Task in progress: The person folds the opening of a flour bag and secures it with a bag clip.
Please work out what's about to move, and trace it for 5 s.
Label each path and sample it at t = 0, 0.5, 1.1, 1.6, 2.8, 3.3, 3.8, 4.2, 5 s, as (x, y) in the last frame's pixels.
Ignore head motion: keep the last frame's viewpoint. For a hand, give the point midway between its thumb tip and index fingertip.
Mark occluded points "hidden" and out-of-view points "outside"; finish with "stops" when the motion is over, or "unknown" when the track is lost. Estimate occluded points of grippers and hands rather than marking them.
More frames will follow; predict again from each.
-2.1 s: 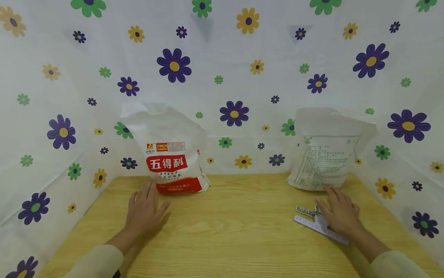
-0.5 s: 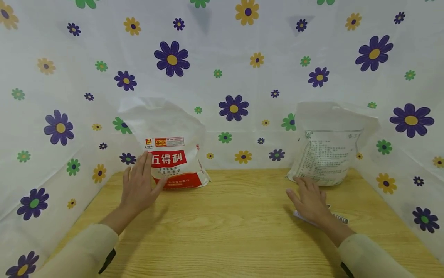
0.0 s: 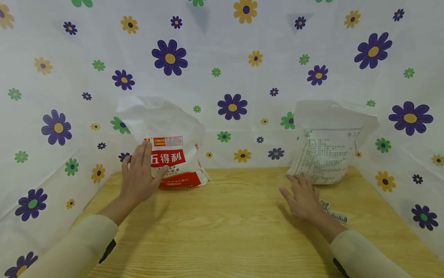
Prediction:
left hand: (156, 154) (155, 146) (152, 133) (153, 121) (160, 100) (164, 103) (163, 108) (165, 111) (165, 107)
right hand: (273, 178) (266, 178) (255, 178) (243, 179) (221, 179) (213, 177) (211, 178) (210, 178) (205, 176)

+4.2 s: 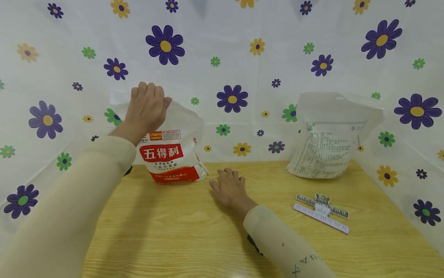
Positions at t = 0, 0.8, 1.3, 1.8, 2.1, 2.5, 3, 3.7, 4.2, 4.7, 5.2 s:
left hand: (161, 103) (161, 99) (159, 98) (158, 101) (156, 99) (151, 98) (153, 99) (158, 100) (161, 101) (164, 101) (167, 101)
right hand: (209, 173) (204, 171) (202, 174) (205, 176) (206, 176) (205, 176) (206, 179) (209, 180) (212, 181) (215, 180) (217, 180)

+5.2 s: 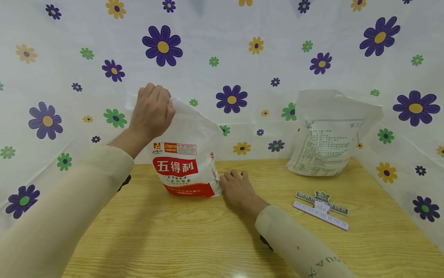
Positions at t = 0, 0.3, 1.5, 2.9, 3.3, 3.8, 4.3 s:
left hand: (166, 102) (167, 103) (174, 104) (184, 106) (187, 107) (188, 104) (182, 102)
right hand: (217, 181) (218, 181) (223, 182) (230, 183) (232, 183) (234, 183) (237, 184)

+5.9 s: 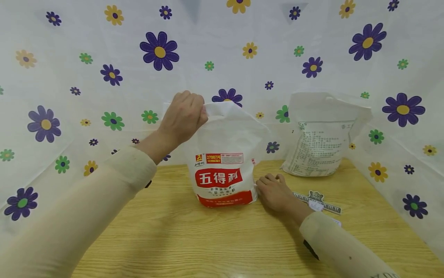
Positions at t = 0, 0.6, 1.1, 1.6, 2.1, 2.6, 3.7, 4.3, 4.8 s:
left hand: (196, 110) (203, 111) (201, 112) (203, 113) (204, 117) (204, 122) (200, 118) (222, 120) (226, 127)
right hand: (248, 185) (254, 186) (255, 187) (260, 174) (262, 130) (252, 135) (252, 142) stops

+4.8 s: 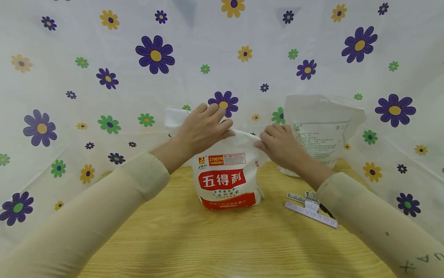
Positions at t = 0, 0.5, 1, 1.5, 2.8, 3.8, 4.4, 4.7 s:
light purple bag clip: (312, 212) (312, 212) (312, 212) (310, 212) (304, 162) (280, 144) (269, 141) (259, 137)
right hand: (249, 144) (262, 148) (281, 174) (293, 199) (292, 160) (272, 141) (261, 137) (252, 134)

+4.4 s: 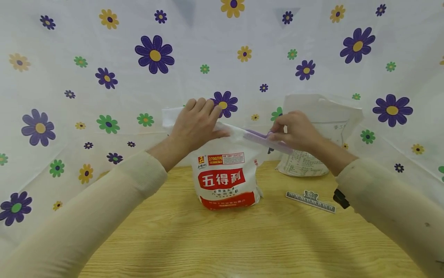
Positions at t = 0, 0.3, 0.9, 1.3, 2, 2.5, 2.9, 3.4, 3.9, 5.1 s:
light purple bag clip: (268, 141) (258, 137) (239, 131) (241, 130) stops
left hand: (215, 124) (216, 124) (218, 124) (217, 124) (207, 119) (184, 117) (168, 123) (170, 142) (183, 162) (201, 187)
right hand: (261, 137) (251, 134) (233, 128) (232, 123) (236, 119) (248, 134) (251, 147) (249, 163) (243, 177) (240, 187)

